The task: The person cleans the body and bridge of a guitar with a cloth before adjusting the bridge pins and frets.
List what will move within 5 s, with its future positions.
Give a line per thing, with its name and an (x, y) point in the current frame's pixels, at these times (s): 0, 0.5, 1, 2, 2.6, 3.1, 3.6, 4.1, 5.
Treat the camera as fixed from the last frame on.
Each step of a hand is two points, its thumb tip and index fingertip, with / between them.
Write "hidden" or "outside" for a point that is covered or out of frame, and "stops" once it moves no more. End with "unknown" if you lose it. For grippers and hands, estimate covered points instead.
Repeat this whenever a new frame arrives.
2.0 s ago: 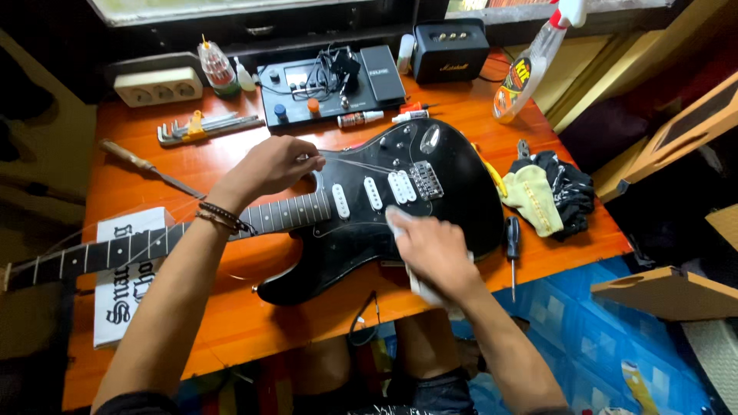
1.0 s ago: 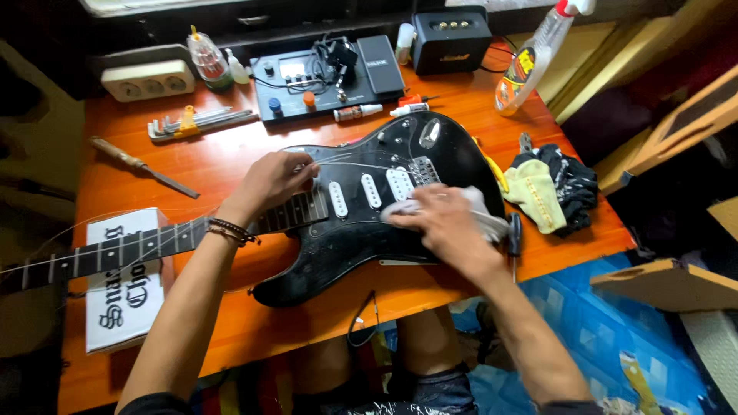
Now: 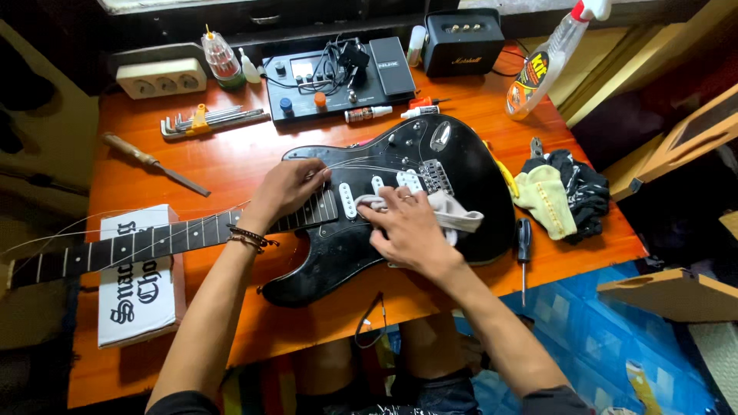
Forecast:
white cleaning cloth: (447, 212) (453, 238) (459, 237) (385, 274) (411, 286) (419, 272) (416, 272) (477, 242) (483, 142)
right hand: (376, 233)/(358, 210) (367, 250)/(365, 232) (385, 215)/(376, 197) (361, 218)/(369, 201) (398, 237)/(387, 218) (406, 223)/(397, 197) (398, 222)/(398, 198) (462, 194)/(445, 191) (440, 158)/(411, 162)

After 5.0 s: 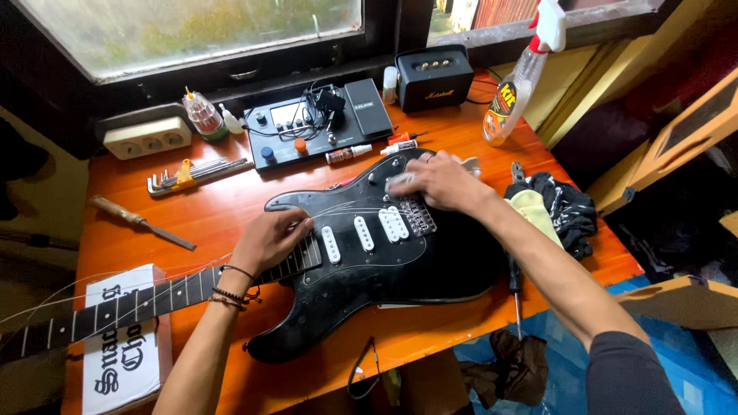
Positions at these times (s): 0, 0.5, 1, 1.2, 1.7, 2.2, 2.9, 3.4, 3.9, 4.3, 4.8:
white cleaning cloth: (461, 171) (459, 182) (432, 196) (432, 198) (425, 196) (427, 187) (425, 182) (434, 171) (423, 153) (417, 175) (430, 166)
right hand: (421, 189)/(393, 196) (400, 184)/(392, 184) (399, 176)/(387, 183) (393, 180)/(378, 184) (388, 176)/(373, 180) (389, 170)/(371, 173) (381, 183)/(362, 185) (407, 154)/(391, 155) (432, 159)/(416, 157) (426, 185)/(409, 186) (441, 172)/(421, 168)

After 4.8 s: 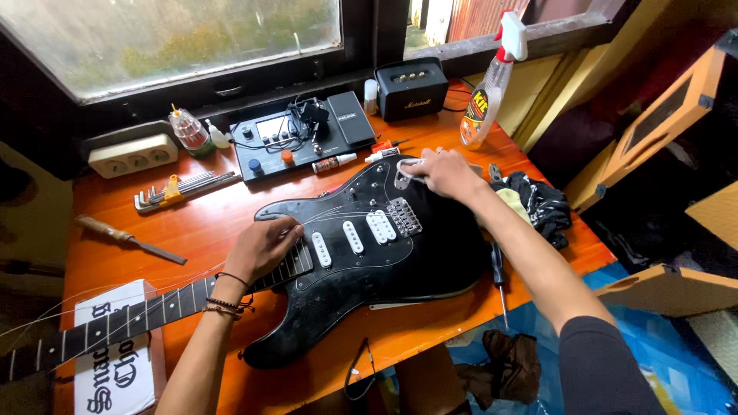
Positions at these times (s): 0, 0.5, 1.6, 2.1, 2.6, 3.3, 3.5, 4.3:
white cleaning cloth: (413, 171) (440, 211) (471, 196) (460, 182) (456, 191) (452, 186) (455, 184) (450, 188)
right hand: (424, 176)/(405, 173) (435, 224)/(420, 217) (417, 175)/(414, 160) (401, 165)/(393, 152) (402, 195)/(387, 182) (396, 191)/(377, 188) (398, 186)/(387, 181) (393, 202)/(380, 197)

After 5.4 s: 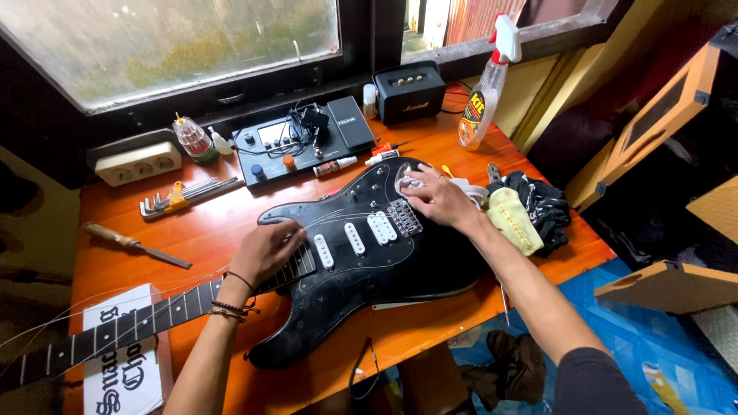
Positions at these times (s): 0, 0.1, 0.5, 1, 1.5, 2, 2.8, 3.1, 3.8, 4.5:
white cleaning cloth: (461, 189) (463, 185) (457, 194) (498, 246) (498, 255) (477, 257) (436, 277) (420, 275) (410, 283) (444, 285)
right hand: (410, 200)/(401, 192) (407, 192)/(398, 183) (424, 197)/(417, 189) (421, 245)/(411, 235) (416, 246)/(406, 239) (403, 245)/(393, 228) (401, 245)/(392, 224) (397, 238)/(388, 220) (397, 235)/(388, 216) (416, 259)/(394, 235)

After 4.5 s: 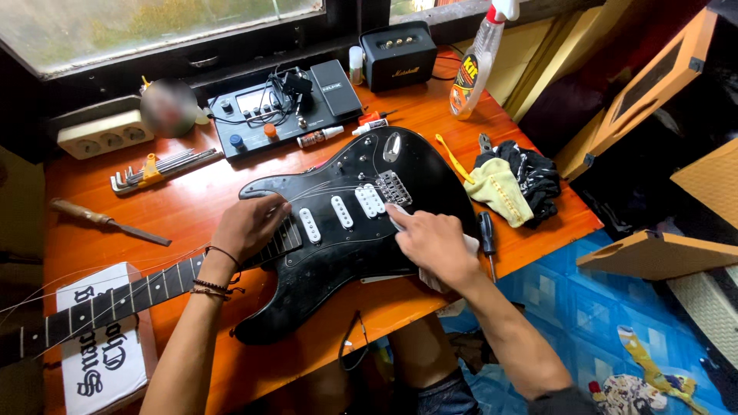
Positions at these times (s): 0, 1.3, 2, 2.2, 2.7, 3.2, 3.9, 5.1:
white cleaning cloth: (447, 261) (426, 164) stops
right hand: (410, 233)/(387, 209) (403, 209)/(384, 179) (403, 207)/(383, 179) (405, 208)/(386, 180) (401, 208)/(385, 176) (399, 191)/(388, 178) (387, 180)/(385, 179) (397, 180)/(378, 173)

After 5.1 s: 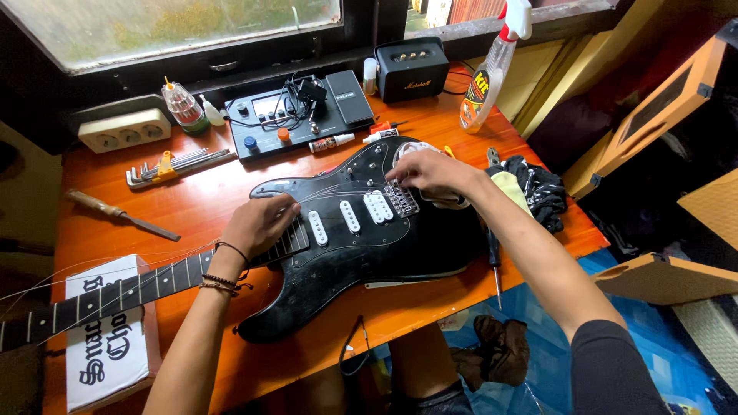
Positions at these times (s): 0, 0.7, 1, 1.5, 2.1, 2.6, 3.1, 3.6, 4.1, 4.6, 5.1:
loose guitar strings: (231, 234) (229, 228) (236, 253) (222, 258) (222, 268) (217, 278) (235, 301) stops
left hand: (298, 208)/(298, 209) (285, 212)/(282, 216) (281, 245)/(284, 244) (278, 247)/(280, 237) (282, 235)/(279, 228) (269, 249)/(263, 223) (140, 167)/(150, 161) (147, 169)/(153, 160) (153, 160)/(151, 158) (153, 153)/(154, 155) (148, 159)/(150, 161)
right hand: (406, 188)/(387, 180) (440, 185)/(427, 171) (438, 199)/(425, 186) (394, 173)/(382, 162) (242, 161)/(231, 155) (213, 150)/(203, 147) (206, 174)/(201, 163) (198, 178)/(193, 164) (196, 176)/(189, 166) (201, 174)/(191, 165) (192, 171)/(185, 166)

